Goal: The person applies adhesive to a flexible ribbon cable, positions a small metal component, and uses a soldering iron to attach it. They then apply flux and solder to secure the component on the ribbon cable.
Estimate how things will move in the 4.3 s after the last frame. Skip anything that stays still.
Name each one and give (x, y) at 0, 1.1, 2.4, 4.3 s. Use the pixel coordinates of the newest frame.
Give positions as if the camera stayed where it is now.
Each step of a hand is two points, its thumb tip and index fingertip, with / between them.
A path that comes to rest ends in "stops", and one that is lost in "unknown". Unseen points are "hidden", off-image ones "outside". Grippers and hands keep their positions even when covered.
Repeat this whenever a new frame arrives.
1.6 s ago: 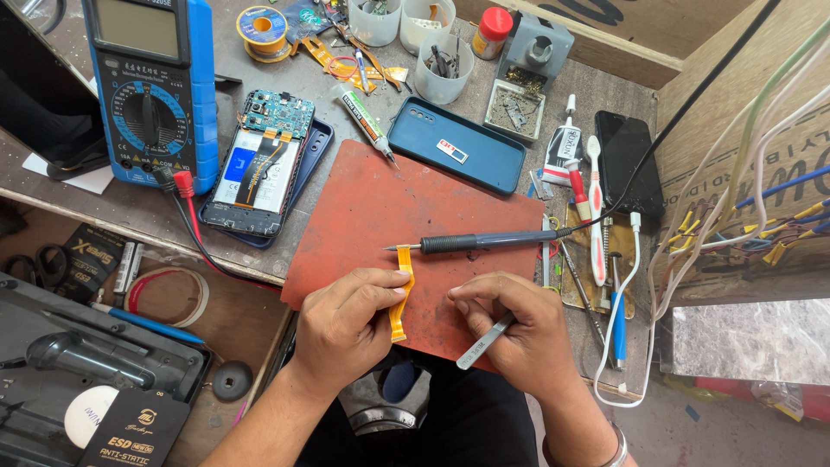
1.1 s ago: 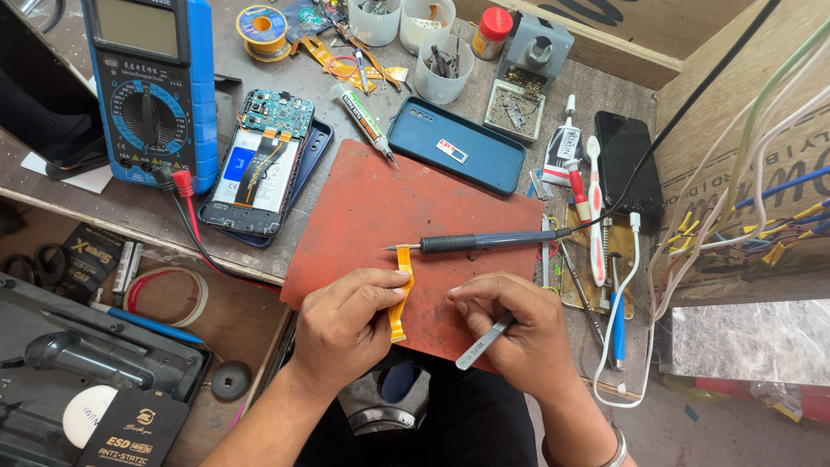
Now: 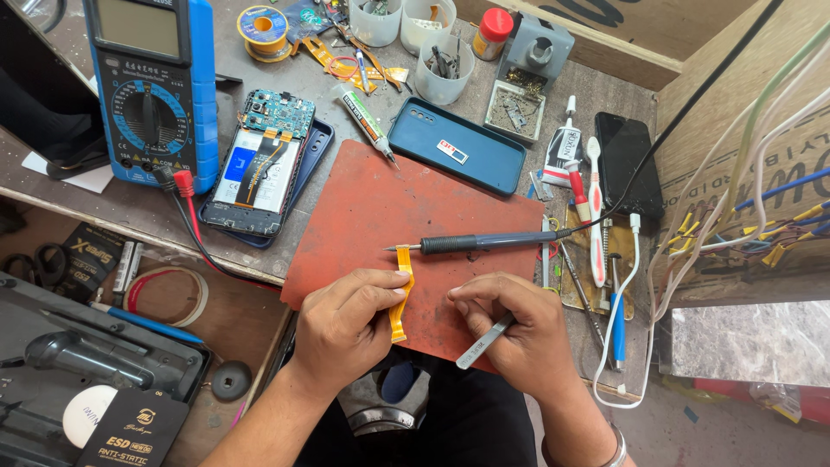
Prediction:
silver metal tweezers: (490, 337) (592, 345) (496, 271) (490, 274)
right hand: (467, 310)/(459, 295) (622, 323)/(551, 304) (465, 266)/(468, 260) (456, 268)/(459, 260)

